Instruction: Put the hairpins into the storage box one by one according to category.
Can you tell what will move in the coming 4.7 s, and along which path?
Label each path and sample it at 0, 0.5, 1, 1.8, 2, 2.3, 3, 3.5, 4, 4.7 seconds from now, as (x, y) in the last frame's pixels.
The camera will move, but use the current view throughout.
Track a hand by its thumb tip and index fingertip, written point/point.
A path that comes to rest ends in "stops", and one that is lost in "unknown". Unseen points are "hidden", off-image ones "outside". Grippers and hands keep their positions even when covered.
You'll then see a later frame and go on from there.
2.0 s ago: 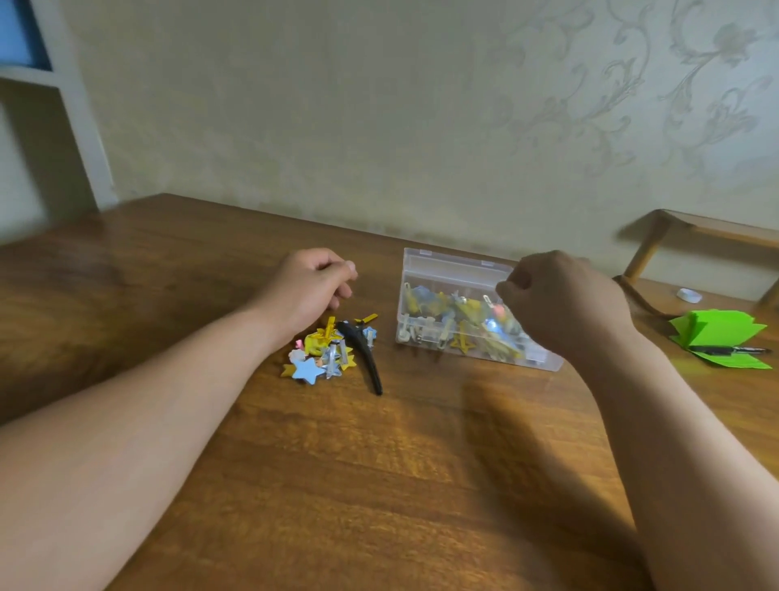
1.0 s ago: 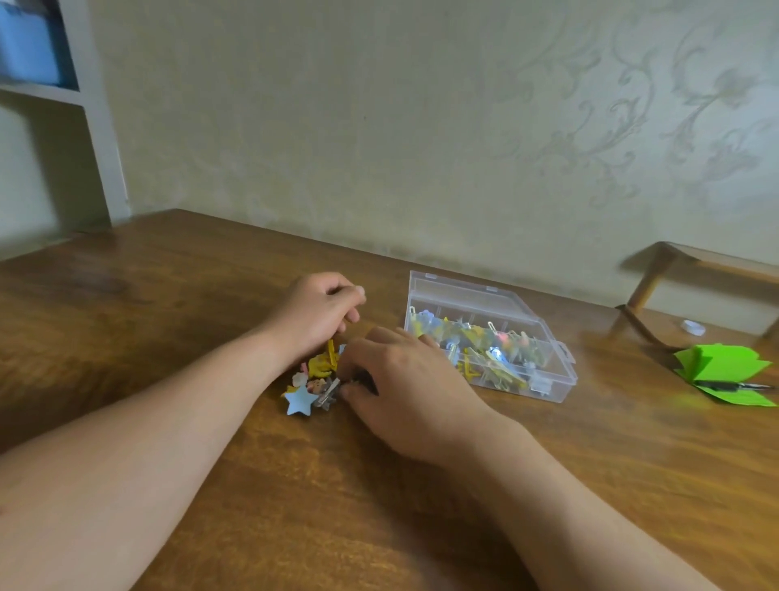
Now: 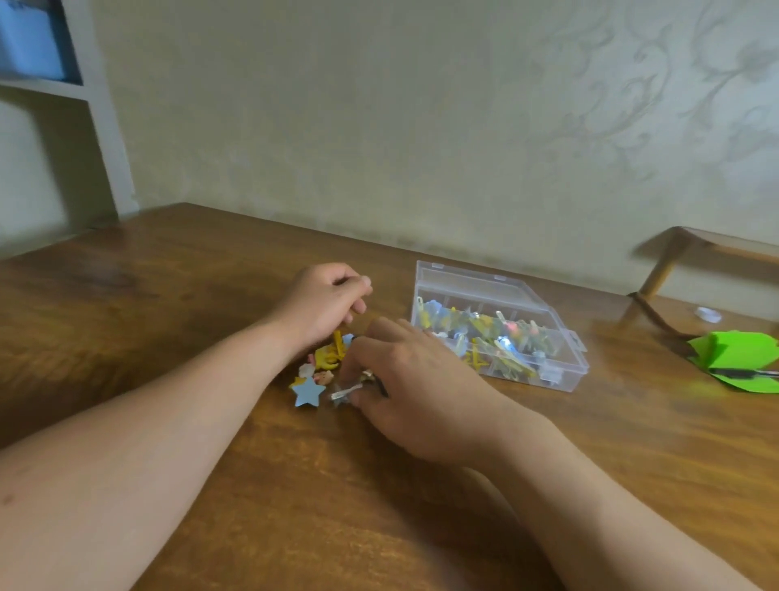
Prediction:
silver-blue metal hair clip: (346, 394) (529, 299) (548, 359) hidden hidden hidden hidden hidden hidden hidden
yellow star clip with metal back: (351, 373) (351, 373) (351, 373) (351, 373) (344, 370) (341, 374) (454, 282) (504, 344) hidden hidden
left hand: (364, 280)/(370, 295) (366, 284)/(373, 296) (364, 285)/(374, 296) (364, 286)/(369, 300) (368, 284)/(373, 300) (371, 284)/(376, 298) (403, 294)/(417, 308) (392, 313)/(393, 318) (389, 307)/(393, 314) (344, 258)/(350, 263)
right hand: (350, 387)/(342, 377) (539, 299)/(548, 303) (567, 353)/(568, 358) (358, 359)/(354, 350) (350, 366)/(351, 361) (359, 376)/(357, 370) (460, 289)/(453, 277) (505, 333)/(508, 332) (503, 304)/(500, 313) (341, 363)/(324, 354)

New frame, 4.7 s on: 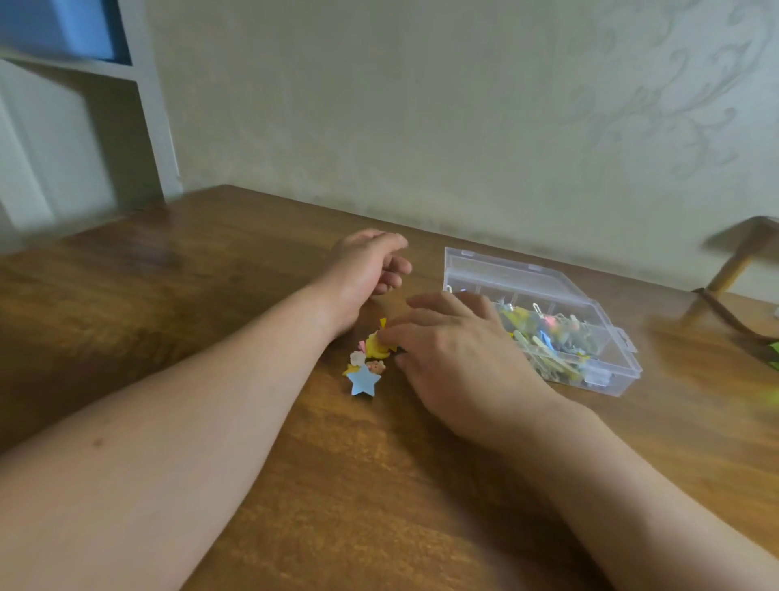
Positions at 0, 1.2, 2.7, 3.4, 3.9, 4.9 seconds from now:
yellow bar hair clip: (383, 327) (509, 315) hidden hidden hidden hidden
round yellow hair clip: (376, 347) (376, 347) (368, 369) (570, 303) (590, 343) hidden
left hand: (396, 242)/(401, 248) (403, 248)/(411, 256) stops
right hand: (397, 352)/(379, 341) (535, 313)/(516, 313) (375, 381)/(348, 359) (573, 295)/(569, 293) (586, 335)/(583, 342) (387, 359)/(374, 354)

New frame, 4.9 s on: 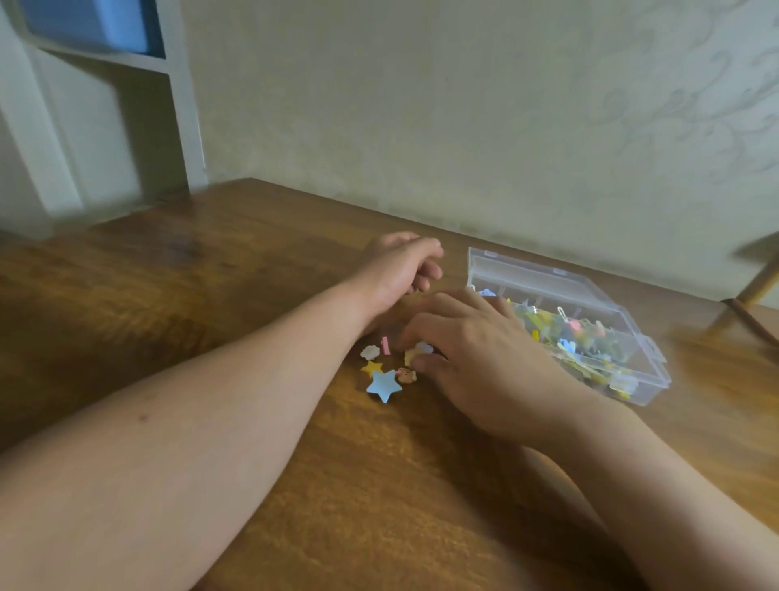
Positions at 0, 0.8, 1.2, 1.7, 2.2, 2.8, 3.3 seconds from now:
pale yellow star hair clip: (413, 357) (607, 354) hidden hidden hidden hidden hidden
large blue star hair clip: (383, 385) (383, 385) (383, 385) (383, 385) (380, 385) (555, 299) (621, 349)
right hand: (411, 356)/(398, 350) (619, 338)/(612, 341) (619, 329)/(608, 331) (553, 307)/(545, 308) (385, 398)/(387, 380) (565, 296)/(563, 293) (653, 340)/(625, 346)

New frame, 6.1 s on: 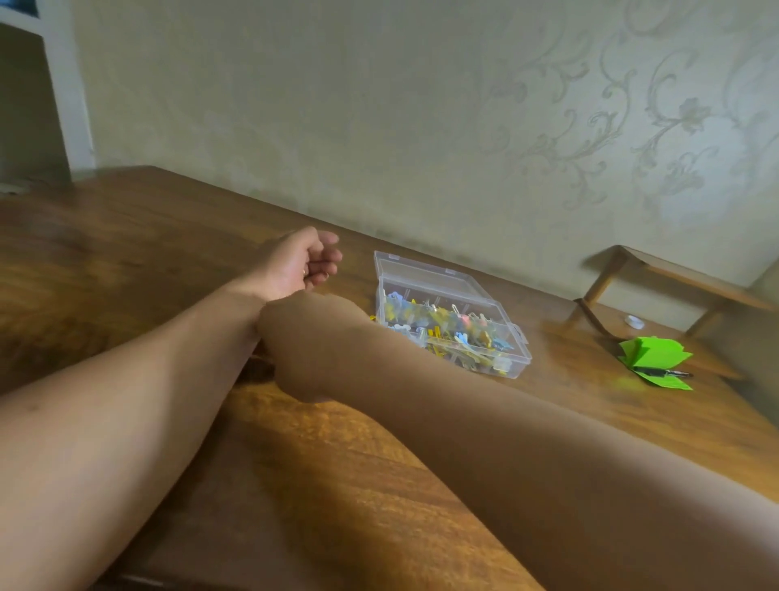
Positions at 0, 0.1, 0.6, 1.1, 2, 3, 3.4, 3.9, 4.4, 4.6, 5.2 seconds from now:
small yellow star hair clip: hidden (300, 382) (297, 386) (378, 366) (488, 339) hidden hidden hidden hidden hidden hidden
peach and pink cartoon hair clip: (326, 372) (326, 372) (326, 372) (326, 372) (326, 372) (345, 368) (393, 331) (446, 290) (471, 319) hidden hidden
left hand: (317, 254)/(338, 246) (318, 253)/(337, 247) (323, 254)/(343, 247) (325, 255)/(345, 247) (334, 259)/(353, 257) (354, 265)/(365, 269) (353, 265)/(364, 273) (355, 264)/(365, 271) (349, 264)/(363, 270) (351, 265)/(364, 271) (348, 258)/(359, 263)

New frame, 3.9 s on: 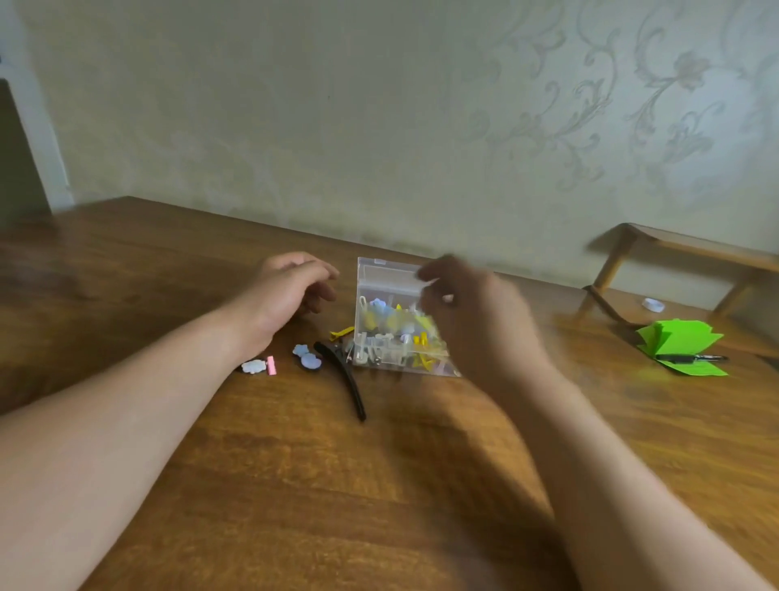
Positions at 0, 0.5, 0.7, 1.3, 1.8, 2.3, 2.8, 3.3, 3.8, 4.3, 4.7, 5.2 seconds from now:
peach and pink cartoon hair clip: (426, 290) (460, 318) hidden hidden hidden hidden hidden hidden hidden hidden hidden hidden
blue star and shell hair clip: (307, 357) (307, 357) (307, 357) (307, 354) (319, 312) (440, 321) (426, 338) stops
small pink hair clip: (271, 366) (271, 366) (271, 366) (271, 366) (271, 366) (271, 366) (271, 366) (271, 366) (277, 362) (360, 331) (421, 309) (392, 339)
left hand: (325, 272)/(338, 278) (319, 273)/(336, 277) (320, 273)/(337, 278) (316, 266)/(331, 271) (314, 265)/(330, 269) (310, 269)/(330, 272) (310, 269)/(329, 272) (316, 267)/(332, 271) (299, 258)/(319, 259) (305, 261)/(325, 261) stops
right hand: (432, 293)/(419, 275) (474, 316)/(462, 308) (448, 308)/(434, 302) (298, 355)/(300, 347) (340, 302)/(335, 304) (457, 308)/(446, 316) (430, 306)/(428, 318) (375, 299)/(385, 320) (276, 357)/(269, 352) (420, 285)/(410, 275) (432, 300)/(431, 298) (390, 300)/(378, 304)

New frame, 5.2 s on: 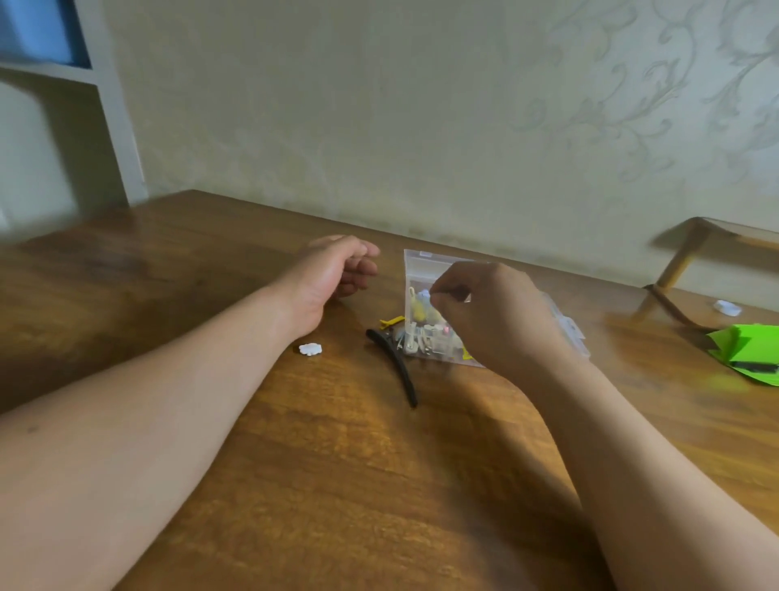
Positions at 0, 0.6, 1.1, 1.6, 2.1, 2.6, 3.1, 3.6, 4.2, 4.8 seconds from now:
white shell hair clip: (310, 349) (317, 350) (491, 305) (476, 335) hidden hidden hidden hidden hidden hidden
slim yellow hair clip: (392, 322) (392, 322) (392, 322) (392, 322) (392, 322) (395, 325) (398, 328) (459, 324) (442, 336) hidden
left hand: (357, 252)/(377, 254) (346, 242)/(362, 243) (348, 243)/(367, 243) (350, 247)/(369, 248) (351, 246)/(368, 246) (351, 246)/(369, 246) (351, 246)/(369, 246) (355, 251)/(375, 251) stops
right hand: (443, 291)/(431, 295) (325, 349)/(326, 351) (499, 297)/(491, 296) (478, 326)/(475, 330) (377, 300)/(364, 303) (398, 306)/(378, 320) (377, 308)/(373, 315) (460, 306)/(465, 313) (420, 294)/(416, 294) (383, 324)/(383, 305)

